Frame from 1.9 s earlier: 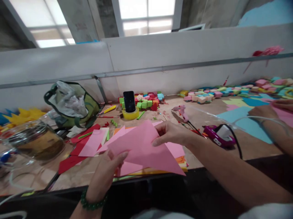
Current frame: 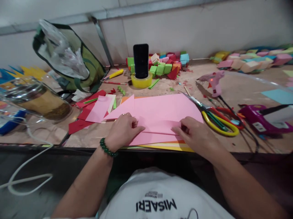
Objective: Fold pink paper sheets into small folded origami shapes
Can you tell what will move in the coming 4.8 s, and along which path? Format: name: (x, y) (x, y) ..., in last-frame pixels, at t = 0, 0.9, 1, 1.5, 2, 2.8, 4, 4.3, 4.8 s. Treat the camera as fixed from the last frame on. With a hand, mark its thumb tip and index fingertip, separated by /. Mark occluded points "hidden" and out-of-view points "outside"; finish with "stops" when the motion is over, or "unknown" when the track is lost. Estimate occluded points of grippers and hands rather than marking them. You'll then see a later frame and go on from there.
left hand: (144, 126)/(133, 131) (144, 127)/(134, 131) (144, 127)/(134, 132) (143, 127)/(134, 131) (143, 127)/(134, 132) (142, 128)/(141, 125) (142, 147)/(150, 136) (145, 147)/(150, 136) (166, 152)/(167, 133)
right hand: (175, 126)/(183, 132) (175, 128)/(183, 133) (175, 128)/(184, 133) (175, 126)/(185, 133) (174, 128)/(184, 135) (175, 128)/(180, 123) (193, 139)/(180, 144) (185, 129)/(178, 121) (176, 130)/(181, 131)

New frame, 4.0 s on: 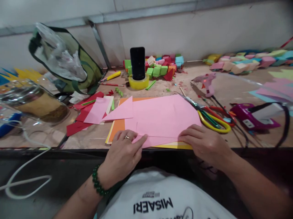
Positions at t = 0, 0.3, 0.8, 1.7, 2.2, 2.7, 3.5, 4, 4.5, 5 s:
left hand: (141, 146)/(148, 136) (143, 146)/(148, 136) (163, 150)/(164, 132) (165, 154)/(164, 133) (165, 156)/(165, 133) (164, 155)/(165, 133) (161, 155)/(161, 134) (150, 157)/(143, 134) (152, 158)/(145, 135) (137, 145)/(130, 119)
right hand: (188, 137)/(176, 141) (181, 128)/(174, 120) (173, 128)/(178, 130) (172, 126)/(177, 129) (172, 124)/(180, 129) (177, 125)/(175, 121) (186, 137)/(177, 136) (184, 135)/(178, 137) (173, 139)/(164, 139) (179, 141)/(173, 132)

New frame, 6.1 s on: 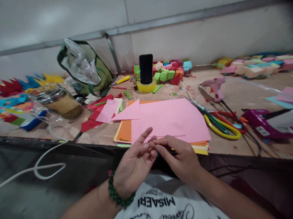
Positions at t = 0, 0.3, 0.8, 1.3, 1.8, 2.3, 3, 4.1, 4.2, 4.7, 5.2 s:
folded pink paper sheet: (164, 123) (164, 123) (164, 123) (164, 123) (164, 123) (164, 123) (164, 123) (167, 120) (167, 121) (168, 116) (167, 117)
green craft knife: (217, 123) (217, 123) (217, 123) (217, 123) (217, 123) (217, 123) (217, 123) (217, 123) (217, 123) (208, 111) (208, 114)
left hand: (150, 145)/(150, 129) (147, 151)/(151, 131) (146, 153)/(151, 132) (141, 155)/(143, 139) (136, 141)/(150, 138) (182, 196)/(183, 145) (177, 187)/(179, 146) (144, 160)/(139, 137) (146, 156)/(139, 137) (164, 141)/(158, 135) (163, 129)/(163, 131)
right hand: (157, 146)/(152, 146) (155, 149)/(151, 147) (155, 152)/(150, 149) (162, 153)/(156, 147) (164, 153)/(158, 149) (177, 138)/(168, 133) (175, 139)/(168, 131) (178, 141)/(174, 136) (178, 140)/(174, 137) (206, 117)/(207, 112) (207, 119)/(212, 118)

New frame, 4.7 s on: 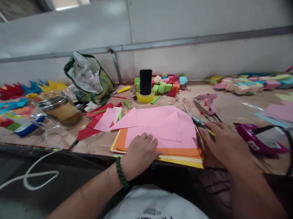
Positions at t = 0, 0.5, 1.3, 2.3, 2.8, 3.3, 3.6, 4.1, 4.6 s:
folded pink paper sheet: (164, 128) (162, 128) (165, 131) (166, 136) (166, 134) (166, 135) (166, 135) (161, 133) (160, 133)
green craft knife: (201, 124) (202, 126) (209, 149) (202, 145) (198, 150) (195, 153) (193, 153) (190, 151) (186, 149)
left hand: (160, 153)/(154, 146) (159, 140)/(159, 142) (159, 146)/(159, 151) (169, 138)/(161, 139) (177, 147)/(186, 140) unknown
right hand: (199, 130)/(201, 125) (201, 132)/(205, 131) (215, 153)/(210, 148) (204, 146)/(199, 143) (203, 151)/(196, 148) (204, 153)/(196, 150) (201, 153)/(193, 150) (202, 153)/(193, 149) (194, 149)/(187, 147)

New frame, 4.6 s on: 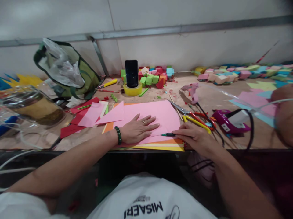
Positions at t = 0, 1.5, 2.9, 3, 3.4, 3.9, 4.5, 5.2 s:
folded pink paper sheet: (147, 123) (149, 120) (148, 120) (147, 119) (148, 120) (149, 116) (143, 109) (140, 111)
green craft knife: (169, 135) (167, 133) (157, 138) (153, 137) (149, 143) (186, 117) (182, 113) (182, 113)
narrow pink paper strip: hidden hidden hidden hidden (145, 136) (152, 129) (144, 117) (131, 91)
left hand: (152, 134)/(161, 125) (151, 129)/(160, 121) (148, 126)/(156, 118) (148, 126)/(155, 118) (148, 126)/(155, 118) (149, 131)/(147, 120) (145, 121)/(145, 111) (123, 98)/(127, 96)
right hand: (177, 135)/(172, 134) (178, 132)/(172, 134) (164, 136)/(159, 138) (164, 137)/(158, 138) (160, 141)/(155, 143) (188, 119)/(185, 116) (170, 131)/(168, 127) (175, 127)/(174, 124)

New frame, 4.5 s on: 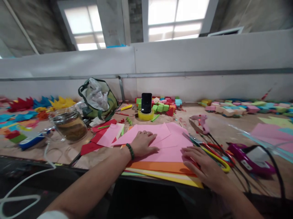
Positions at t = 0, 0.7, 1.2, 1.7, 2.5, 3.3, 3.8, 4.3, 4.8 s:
folded pink paper sheet: (157, 135) (154, 137) (154, 137) (154, 137) (162, 142) (165, 175) (160, 182) (163, 158) (167, 169)
narrow pink paper strip: (158, 143) (149, 119) (127, 115) (115, 127) (115, 133) stops
left hand: (158, 148)/(158, 137) (140, 123)/(142, 122) (121, 118)/(124, 116) (130, 136)/(126, 130) (151, 144)/(158, 139) (160, 166)/(161, 170) (153, 162)/(150, 172) (159, 167)/(144, 141) (170, 183)/(157, 150)
right hand: (185, 162)/(181, 156) (189, 158)/(187, 154) (190, 158)/(188, 155) (190, 160)/(189, 154) (204, 152)/(195, 146) (170, 154)/(169, 143) (185, 146)/(183, 136) (174, 159)/(177, 143) (173, 163)/(171, 148)

